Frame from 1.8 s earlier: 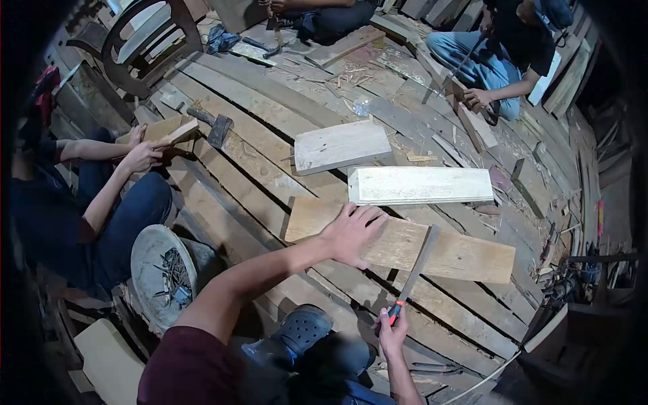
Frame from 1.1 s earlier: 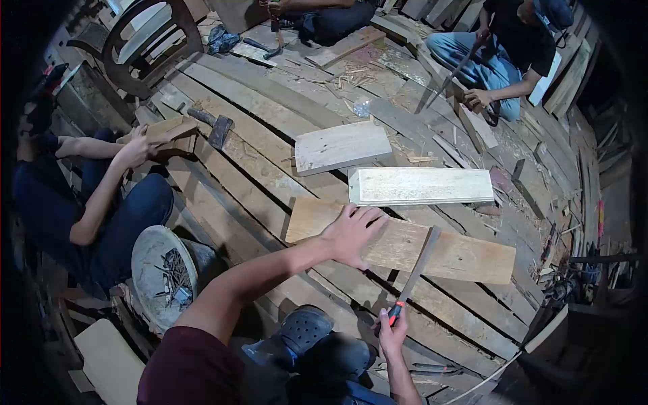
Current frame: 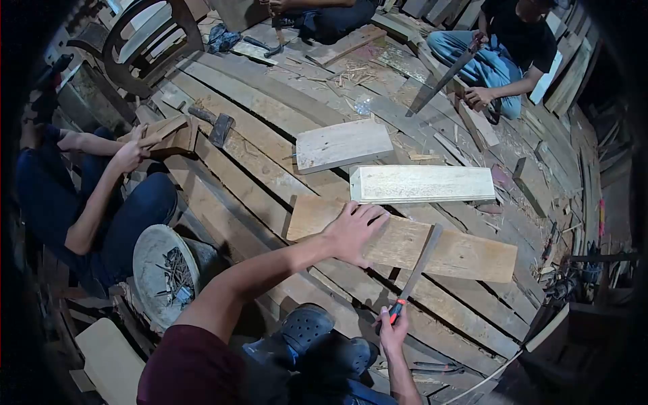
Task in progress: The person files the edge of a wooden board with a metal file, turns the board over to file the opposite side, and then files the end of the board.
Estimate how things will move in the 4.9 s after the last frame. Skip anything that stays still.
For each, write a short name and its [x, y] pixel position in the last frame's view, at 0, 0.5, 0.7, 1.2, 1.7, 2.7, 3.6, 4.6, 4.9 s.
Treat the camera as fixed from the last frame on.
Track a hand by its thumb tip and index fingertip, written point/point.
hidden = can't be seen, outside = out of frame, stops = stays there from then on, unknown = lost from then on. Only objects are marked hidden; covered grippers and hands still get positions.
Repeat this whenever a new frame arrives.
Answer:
metal file with red and black handle: [416, 273] [408, 275] [396, 268] [404, 274] [416, 274] stops
left hand: [368, 265]/[386, 213] [371, 268]/[386, 216] [376, 259]/[391, 210] [388, 284]/[428, 241] [371, 263]/[387, 214] stops
right hand: [383, 308]/[388, 308] [379, 308]/[384, 304] [373, 293]/[383, 288] [379, 304]/[389, 295] [395, 307]/[393, 305] [406, 301]/[398, 302] [404, 303]/[399, 305] [403, 305]/[398, 308] [398, 307]/[394, 308]

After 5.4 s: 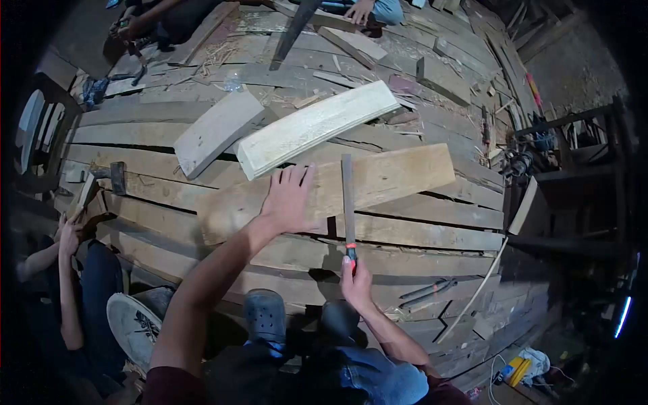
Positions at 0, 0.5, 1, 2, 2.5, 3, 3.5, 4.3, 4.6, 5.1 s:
metal file with red and black handle: [349, 215] [361, 210] [372, 201] [388, 202] [385, 214] [376, 196] [368, 202] [359, 193] [359, 192] [357, 187]
left hand: [318, 223]/[310, 165] [315, 221]/[308, 165] [315, 220]/[310, 164] [315, 220]/[313, 165] [316, 220]/[312, 166] [314, 220]/[310, 166] [316, 220]/[310, 166] [315, 222]/[309, 167] [315, 222]/[308, 167] [289, 226]/[275, 171]
right hand: [345, 259]/[347, 257] [356, 252]/[355, 256] [365, 241]/[363, 250] [381, 237]/[379, 243] [376, 250]/[376, 255] [370, 233]/[372, 240] [364, 242]/[368, 251] [356, 236]/[361, 240] [356, 233]/[364, 240] [354, 217]/[355, 223]

